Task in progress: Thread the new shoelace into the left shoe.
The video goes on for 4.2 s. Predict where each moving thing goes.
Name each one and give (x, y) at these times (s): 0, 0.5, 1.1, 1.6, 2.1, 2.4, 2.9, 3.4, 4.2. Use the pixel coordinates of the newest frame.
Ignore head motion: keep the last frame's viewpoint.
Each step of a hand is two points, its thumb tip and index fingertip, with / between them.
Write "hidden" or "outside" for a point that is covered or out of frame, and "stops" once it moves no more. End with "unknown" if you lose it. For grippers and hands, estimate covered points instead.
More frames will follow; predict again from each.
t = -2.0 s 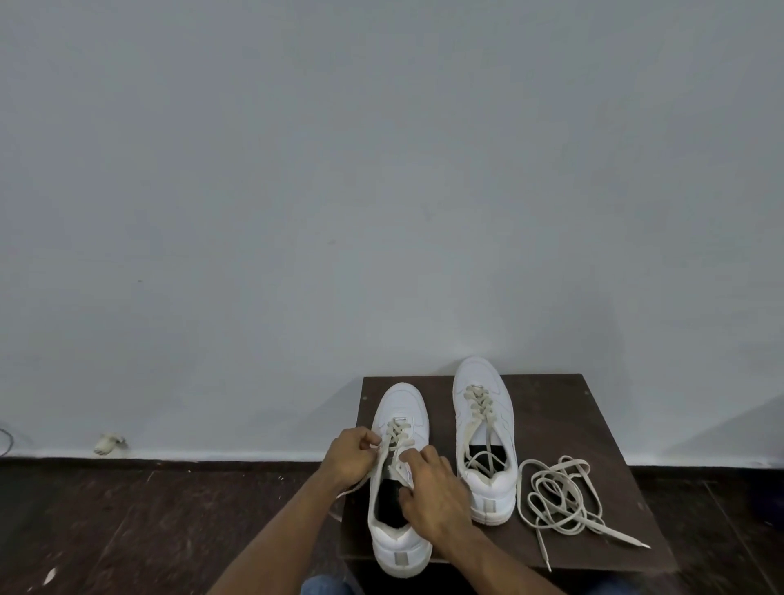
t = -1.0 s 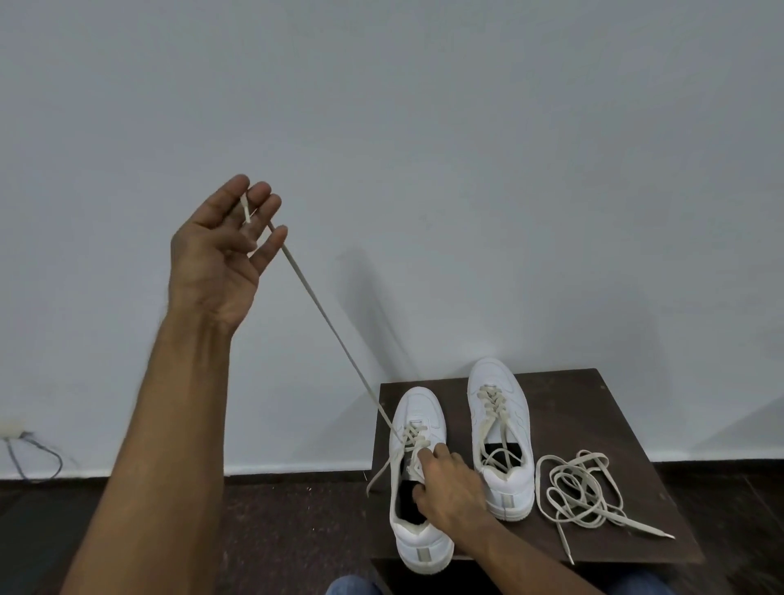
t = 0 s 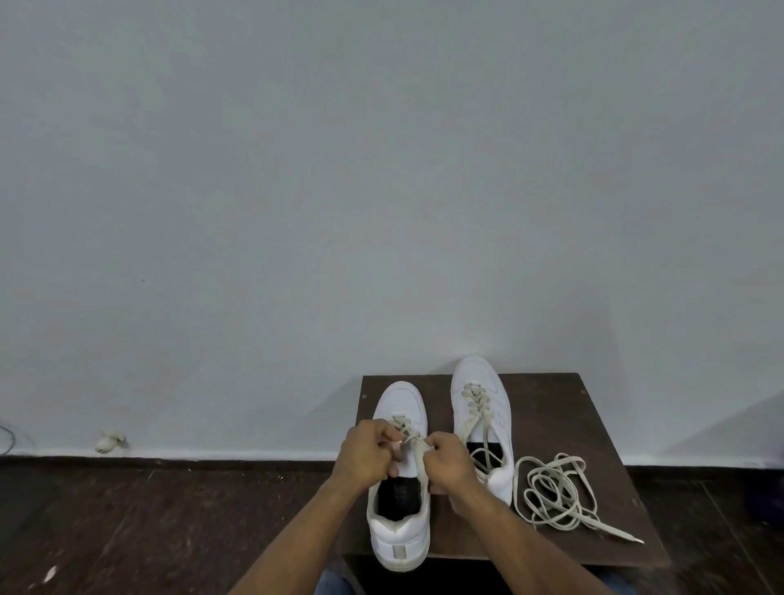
cream shoelace of the left-foot sneaker: (402, 437) (406, 439) (409, 441) (407, 440) (407, 438) (418, 421) (438, 367) (381, 447) (387, 447)
left hand: (386, 446)/(400, 445) (399, 445)/(411, 449) (398, 443)/(409, 442) (390, 451)/(405, 434) (392, 452)/(397, 430) (383, 457)/(375, 462) (376, 446)/(376, 455) (368, 458)/(372, 465) (364, 451)/(379, 453)
right hand: (433, 460)/(416, 455) (431, 463)/(415, 456) (421, 453)/(411, 459) (419, 455)/(404, 451) (428, 438)/(416, 440) (454, 371)/(442, 365) (461, 229)/(445, 219) (384, 455)/(371, 456) (384, 459)/(375, 457)

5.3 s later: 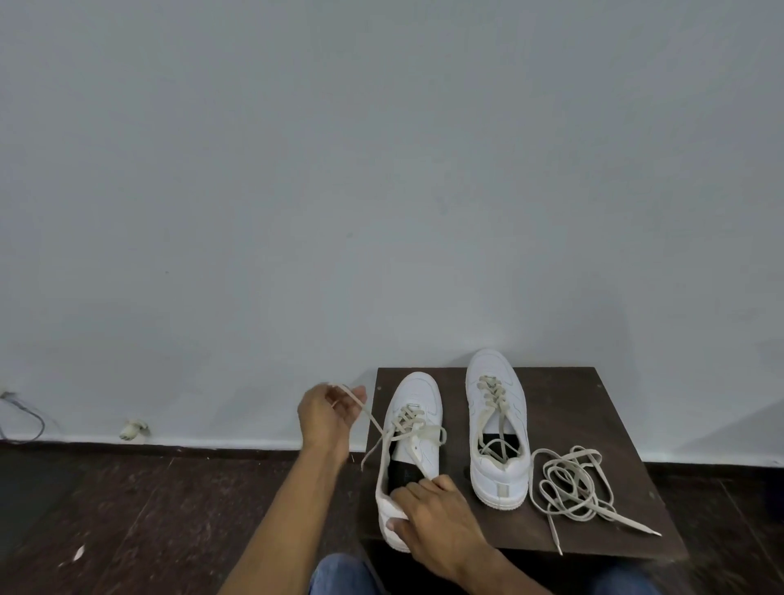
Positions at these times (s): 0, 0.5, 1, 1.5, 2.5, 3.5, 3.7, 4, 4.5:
cream shoelace of the left-foot sneaker: (390, 429) (361, 404) (397, 433) (378, 417) (403, 426) (416, 433) stops
left hand: (327, 384)/(334, 383) (271, 279)/(268, 277) (381, 439)/(390, 435) (340, 375)/(348, 374) (389, 386)/(390, 401) (416, 444)/(414, 453) (413, 446)/(422, 452) (410, 447)/(419, 448) (417, 440)/(418, 449)
right hand: (387, 531)/(396, 518) (384, 508)/(390, 493) (416, 468)/(416, 443) (420, 467)/(419, 443) (426, 442)/(429, 436) (431, 445)/(430, 449) (430, 445)/(437, 455) (432, 445)/(432, 452) (434, 443)/(429, 440)

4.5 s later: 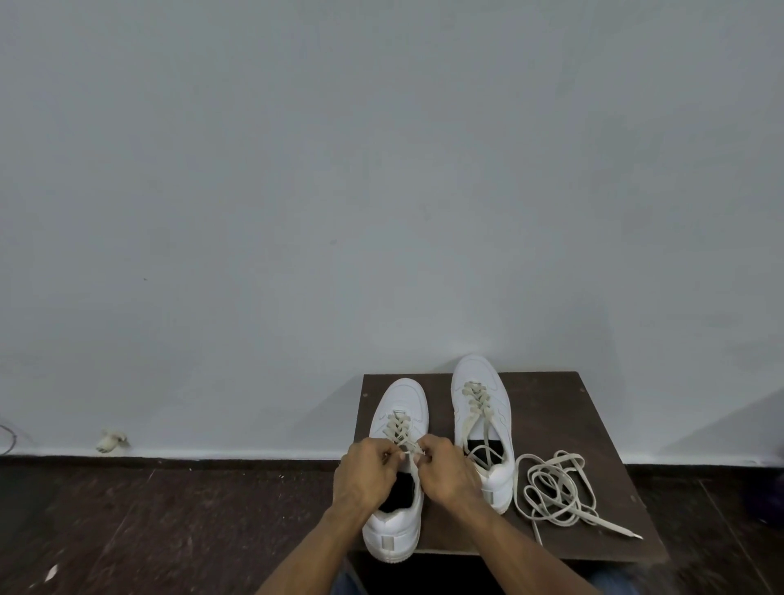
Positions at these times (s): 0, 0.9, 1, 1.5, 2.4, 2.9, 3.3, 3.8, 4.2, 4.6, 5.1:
white sneaker (right foot): (483, 429) (483, 429) (483, 429) (483, 429) (483, 429) (483, 429) (483, 429) (483, 429) (483, 429) (468, 448) (459, 454)
cream shoelace of the left-foot sneaker: (401, 440) (398, 437) (398, 438) (422, 405) (401, 365) (382, 431) (399, 455) (398, 451) stops
left hand: (401, 449)/(403, 458) (387, 444)/(393, 444) (386, 450)/(389, 436) (359, 483)/(364, 468) (434, 406)/(443, 407) (371, 411)/(377, 405) (392, 484)/(400, 488) (387, 513)/(390, 466) (409, 538)/(411, 515) (415, 531)/(411, 517) (411, 536)/(407, 529)
right hand: (418, 452)/(414, 448) (413, 452)/(405, 457) (419, 444)/(410, 447) (487, 276)/(482, 278) (353, 252)/(339, 241) (392, 452)/(377, 459) (413, 489)/(408, 503) (403, 497)/(403, 497) (427, 508)/(415, 484) (438, 488)/(451, 504) (409, 487)/(436, 501)

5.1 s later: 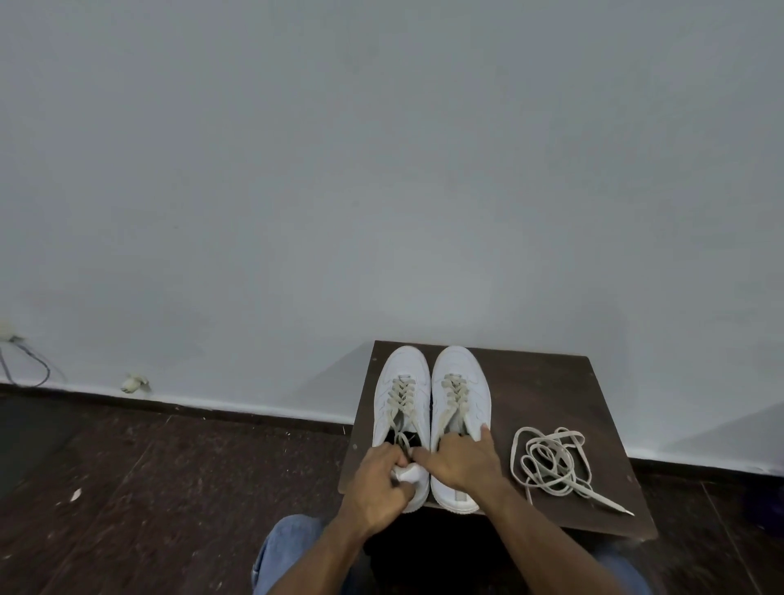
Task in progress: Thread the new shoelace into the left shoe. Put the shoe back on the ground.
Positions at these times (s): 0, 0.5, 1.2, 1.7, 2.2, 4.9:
white sneaker (left foot): (402, 422) (403, 410) (402, 403) (478, 365) (760, 565) (496, 568)
white sneaker (right foot): (461, 420) (457, 401) (458, 372) (546, 311) outside hidden
cream shoelace of the left-foot sneaker: (401, 405) (401, 405) (401, 405) (489, 363) (773, 527) hidden
left hand: (407, 484)/(404, 477) (409, 473)/(404, 480) (409, 476)/(403, 477) (500, 460)/(510, 406) (634, 547)/(646, 533) unknown
right hand: (410, 440)/(435, 458) (418, 445)/(437, 456) (420, 438)/(440, 459) (540, 388)/(567, 413) outside unknown

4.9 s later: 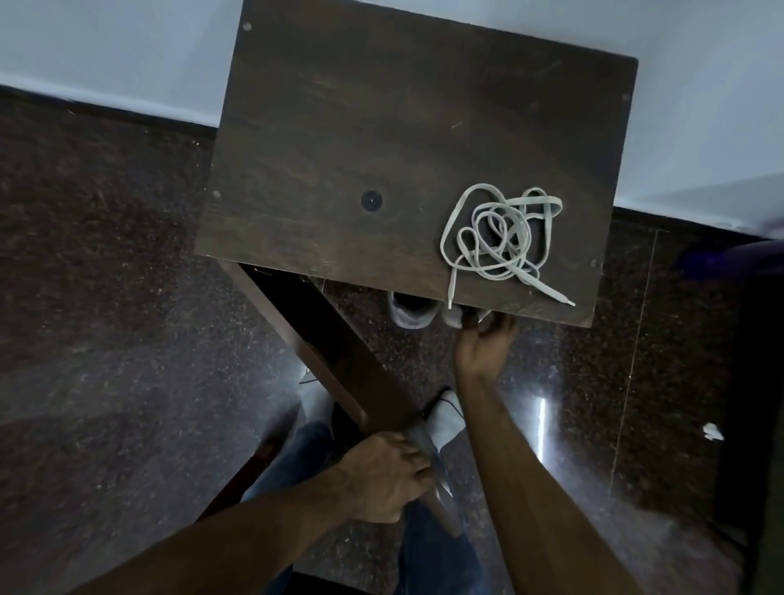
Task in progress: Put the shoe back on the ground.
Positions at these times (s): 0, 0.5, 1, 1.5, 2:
dark wooden cabinet door: hidden (348, 373) (347, 365) (401, 317) (389, 296)

